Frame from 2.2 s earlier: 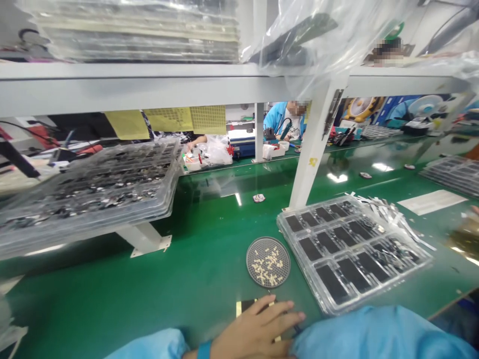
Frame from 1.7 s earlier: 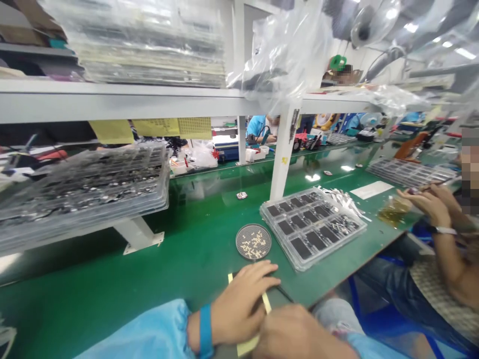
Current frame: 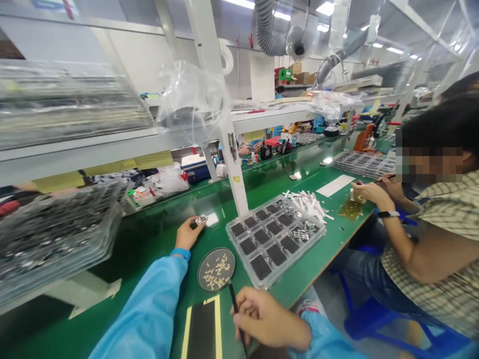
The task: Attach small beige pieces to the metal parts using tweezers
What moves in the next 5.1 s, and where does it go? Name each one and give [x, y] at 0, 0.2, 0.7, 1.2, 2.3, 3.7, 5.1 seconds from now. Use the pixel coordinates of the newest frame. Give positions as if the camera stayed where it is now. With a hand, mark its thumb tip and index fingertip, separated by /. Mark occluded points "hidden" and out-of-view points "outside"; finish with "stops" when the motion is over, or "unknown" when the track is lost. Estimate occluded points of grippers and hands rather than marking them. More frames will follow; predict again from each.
black tweezers: [237, 314] [238, 306] [202, 339] [193, 355] [221, 288] [225, 300] [220, 316]
small pink-edged metal casing: [201, 219] [196, 231] [170, 308] [167, 309] [175, 325] [184, 327] [186, 325]
left hand: [207, 222]/[201, 219] [203, 236]/[197, 225] [185, 287]/[192, 280] [186, 299]/[190, 283] [192, 311]/[202, 302] [198, 315]/[209, 301] [199, 320]/[210, 300]
right hand: [233, 323]/[235, 317] [235, 306]/[236, 303] [199, 346]/[204, 336] outside [215, 296]/[221, 286] [221, 307]/[223, 300] [219, 320]/[210, 321]

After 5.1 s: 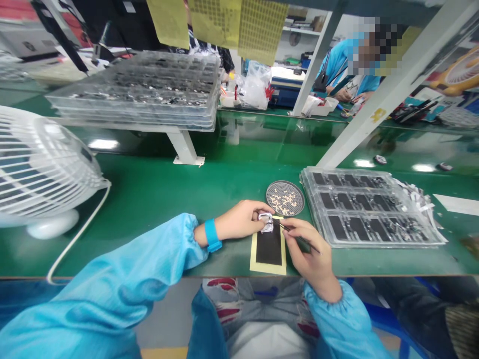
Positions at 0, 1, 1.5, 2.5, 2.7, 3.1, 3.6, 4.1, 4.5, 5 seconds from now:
black tweezers: [298, 237] [305, 238] [303, 236] [306, 230] [372, 253] [414, 192] [407, 192] [418, 190] [379, 193] [309, 232]
small pink-edged metal casing: [266, 222] [266, 222] [265, 220] [260, 214] [264, 215] [270, 221] [273, 228] [274, 230] [275, 233] [278, 222]
small circuit board: hidden hidden hidden hidden hidden hidden hidden [405, 190] [356, 200] [284, 226]
left hand: [265, 224]/[275, 216] [265, 221]/[275, 215] [264, 217]/[275, 213] [265, 214]/[273, 207] [275, 218]/[276, 209] [283, 219]/[277, 217] [286, 222]/[280, 226] [286, 225]/[281, 228] [289, 226]/[283, 230] [279, 229]/[286, 212]
right hand: [288, 237]/[288, 234] [293, 236]/[297, 238] [291, 236]/[296, 235] [298, 233]/[303, 231] [365, 248]/[341, 236] [401, 196]/[403, 197] [394, 198]/[402, 194] [406, 193]/[413, 199] [369, 195]/[362, 191] [292, 229]/[306, 228]

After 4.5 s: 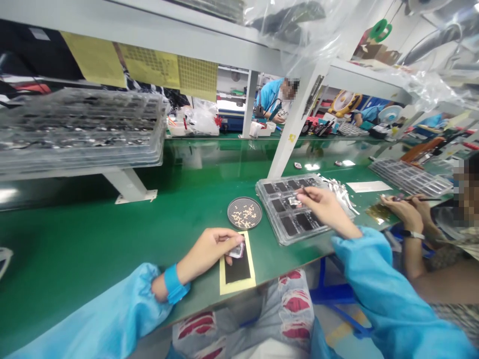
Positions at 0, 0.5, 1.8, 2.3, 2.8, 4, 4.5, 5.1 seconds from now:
black tweezers: [305, 192] [264, 238] [257, 232] [253, 230] [260, 225] [244, 220] [246, 208] [290, 232]
small pink-edged metal casing: [237, 248] [230, 237] [232, 233] [233, 234] [232, 236] [223, 226] [221, 224] [174, 173]
small circuit board: [294, 201] [237, 239] [233, 234] [233, 235] [233, 237] [223, 227] [222, 225] [174, 173]
left hand: [246, 238]/[245, 244] [238, 243]/[244, 226] [244, 240]/[245, 225] [239, 239]/[243, 231] [235, 238]/[242, 228] [228, 230]/[234, 220] [224, 225]/[229, 216] [199, 197]/[191, 186]
right hand: [299, 196]/[297, 193] [250, 240]/[262, 235] [241, 236]/[246, 228] [237, 233]/[245, 238] [245, 227]/[247, 229] [235, 226]/[235, 223] [243, 211]/[243, 214] [281, 237]/[281, 226]

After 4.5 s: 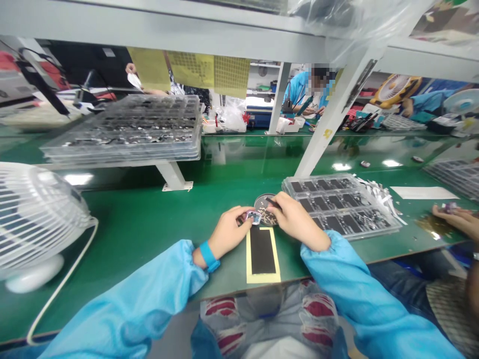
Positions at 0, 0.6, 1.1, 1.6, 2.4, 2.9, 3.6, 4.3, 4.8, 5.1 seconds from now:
black tweezers: [274, 204] [320, 234] [318, 241] [346, 260] [282, 235] [283, 237] [287, 238] [295, 238] [293, 244] [301, 237]
small pink-edged metal casing: [253, 216] [210, 166] stops
small pink-edged metal casing: [318, 164] [318, 164] [318, 164] [318, 164] [318, 164] [318, 164] [318, 164] [318, 164] [295, 162] [294, 189]
small circuit board: [254, 217] [210, 166] stops
left hand: [251, 218]/[256, 210] [227, 190]/[221, 179] [233, 200]/[229, 188] [260, 229]/[258, 198] [252, 238]/[254, 203] unknown
right hand: [270, 207]/[270, 210] [309, 237]/[309, 226] [310, 244]/[313, 229] [326, 254]/[325, 242] [281, 233]/[273, 230] [276, 236]/[271, 232] [281, 236]/[275, 234] [288, 244]/[290, 262] [287, 241]/[285, 257] [284, 243]/[284, 246]

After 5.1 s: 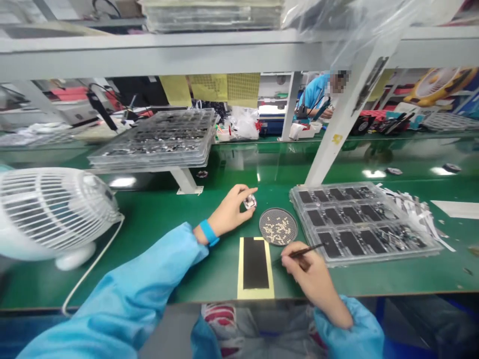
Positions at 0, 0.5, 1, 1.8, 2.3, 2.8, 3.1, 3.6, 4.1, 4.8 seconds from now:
black tweezers: [302, 251] [286, 233] [274, 225] [287, 235] [282, 241] [277, 246] [278, 248] [281, 247] [284, 245] [279, 243]
small pink-edged metal casing: [249, 201] [238, 225] [237, 210] [245, 237] [247, 238] [248, 238] [249, 237] [249, 235] [248, 232] [249, 237]
left hand: [252, 207]/[259, 190] [239, 232]/[242, 222] [242, 218]/[239, 207] [251, 233]/[252, 230] [252, 234]/[253, 231] [252, 233]/[254, 230] [253, 233]/[255, 227] [253, 230]/[256, 223] [251, 228]/[255, 221] [254, 236]/[258, 226]
right hand: [282, 256]/[283, 258] [269, 237]/[272, 236] [257, 230]/[263, 231] [266, 235]/[268, 234] [261, 238]/[262, 236] [259, 242]/[259, 237] [261, 242]/[260, 239] stops

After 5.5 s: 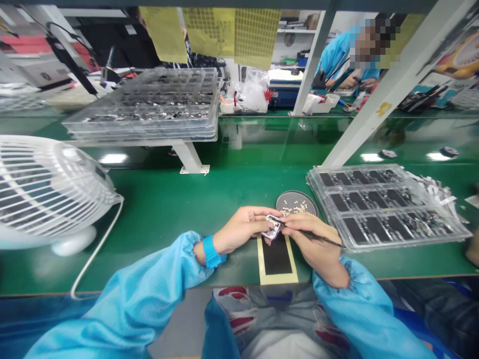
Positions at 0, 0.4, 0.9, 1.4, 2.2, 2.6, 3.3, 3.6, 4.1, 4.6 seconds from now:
black tweezers: [311, 234] [311, 236] [407, 237] [426, 184] [315, 246] [333, 230] [310, 228] [306, 225] [299, 221] [299, 221]
small pink-edged metal casing: [272, 227] [273, 227] [270, 225] [274, 230] [272, 248] [279, 234] [281, 226] [280, 222] stops
left hand: [280, 225]/[284, 215] [280, 225]/[284, 214] [284, 229]/[281, 211] [288, 224]/[283, 225] [289, 229]/[281, 245] [282, 223]/[288, 224] [284, 237]/[286, 216] [284, 231]/[284, 212] [283, 228]/[287, 217] [279, 226]/[283, 221]
right hand: [285, 229]/[287, 229] [287, 230]/[288, 228] [389, 218]/[356, 226] [410, 194]/[422, 199] [293, 239]/[289, 229] [300, 231]/[299, 236] [289, 228]/[292, 241] [287, 226]/[294, 223] [278, 223]/[284, 226] [278, 222]/[284, 226]

